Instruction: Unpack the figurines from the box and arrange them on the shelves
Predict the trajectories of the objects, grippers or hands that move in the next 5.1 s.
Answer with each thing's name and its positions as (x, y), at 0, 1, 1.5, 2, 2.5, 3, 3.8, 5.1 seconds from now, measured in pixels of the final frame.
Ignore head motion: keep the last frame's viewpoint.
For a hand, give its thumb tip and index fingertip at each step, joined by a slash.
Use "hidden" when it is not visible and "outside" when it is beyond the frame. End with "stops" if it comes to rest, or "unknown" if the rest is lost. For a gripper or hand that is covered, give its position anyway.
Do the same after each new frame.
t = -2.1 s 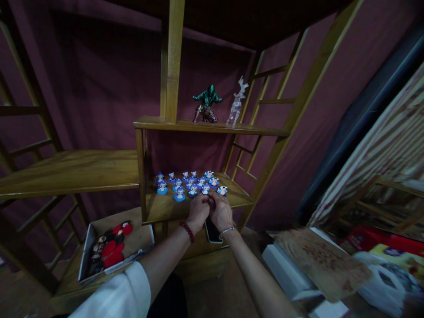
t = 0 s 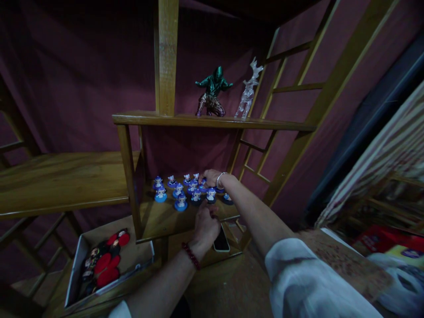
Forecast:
right hand: (206, 189)/(199, 185) (225, 214)/(216, 210) (225, 216)/(216, 210) (231, 208)/(237, 199) (226, 202)/(233, 193) (223, 201)/(229, 191) (228, 182)/(227, 180) (214, 180)/(212, 176)

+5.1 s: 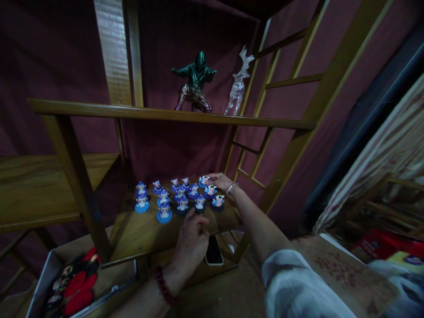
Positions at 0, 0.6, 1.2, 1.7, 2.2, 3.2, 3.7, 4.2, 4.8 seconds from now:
right hand: (204, 184)/(203, 180) (204, 184)/(203, 179) (204, 185)/(202, 180) (212, 184)/(210, 180) (214, 194)/(210, 186) (212, 195)/(210, 187) (221, 195)/(219, 188) (218, 211)/(216, 200) (218, 207)/(218, 200)

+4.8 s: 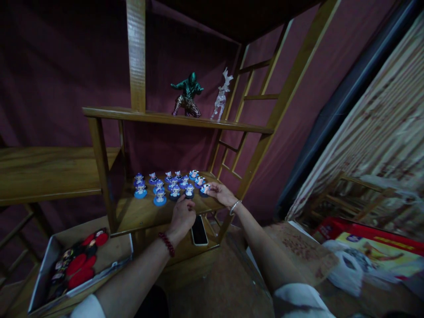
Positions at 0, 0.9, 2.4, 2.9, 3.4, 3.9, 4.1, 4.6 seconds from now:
right hand: (205, 193)/(205, 188) (211, 180)/(210, 177) (179, 177)/(175, 174) (180, 176)/(176, 173) (180, 177)/(176, 172) (185, 177)/(182, 172) (185, 181)/(182, 175) (186, 181)/(182, 176)

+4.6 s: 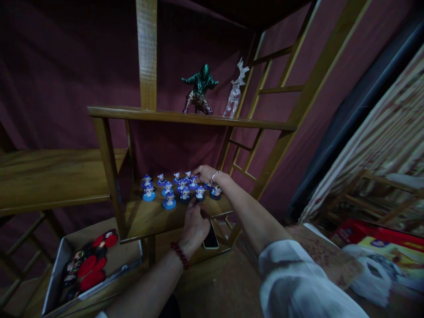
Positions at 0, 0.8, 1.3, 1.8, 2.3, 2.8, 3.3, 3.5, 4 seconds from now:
right hand: (195, 183)/(191, 177) (199, 179)/(193, 174) (203, 194)/(195, 185) stops

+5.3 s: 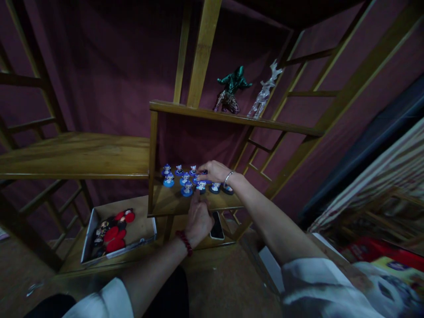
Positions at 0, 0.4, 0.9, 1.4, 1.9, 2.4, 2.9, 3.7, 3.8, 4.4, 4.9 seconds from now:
left hand: (208, 217)/(213, 205) (211, 216)/(214, 203) (210, 212)/(214, 203) (210, 212)/(212, 202) (207, 210)/(211, 199) (207, 212)/(212, 201) (209, 211)/(212, 200) (192, 219)/(201, 206) (184, 218)/(194, 205) (179, 210)/(184, 202) (188, 218)/(186, 202)
right hand: (198, 178)/(196, 174) (203, 187)/(198, 181) (205, 186)/(199, 181) (202, 180)/(198, 176) (199, 168)/(196, 165) (194, 171)/(191, 167) (194, 170)/(192, 168) (195, 175)/(190, 171) (196, 182)/(190, 177) (192, 206)/(186, 197) (189, 206)/(184, 202)

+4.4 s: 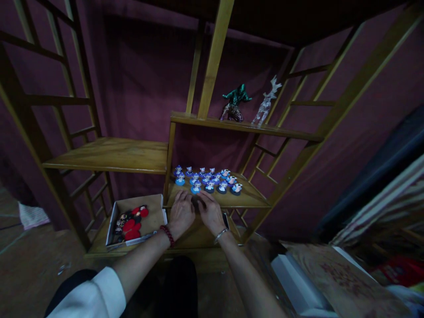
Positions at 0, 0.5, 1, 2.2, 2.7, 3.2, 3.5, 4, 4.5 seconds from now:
small red and black figurine: hidden hidden hidden hidden hidden (135, 230) (137, 228) (140, 228) (159, 231)
left hand: (189, 203)/(194, 198) (197, 211)/(195, 198) (194, 220)/(195, 206) (123, 237)/(123, 233) (124, 234)/(127, 225) (126, 230)/(128, 225) (127, 231)/(133, 227) (132, 233)/(140, 229) (155, 224)/(165, 223)
right hand: (201, 201)/(195, 194) (198, 201)/(193, 198) (195, 206)/(191, 200) (137, 232)/(135, 231) (137, 228)/(134, 224) (141, 224)/(139, 221) (142, 224)/(139, 224) (148, 227)/(144, 227) (158, 238)/(158, 237)

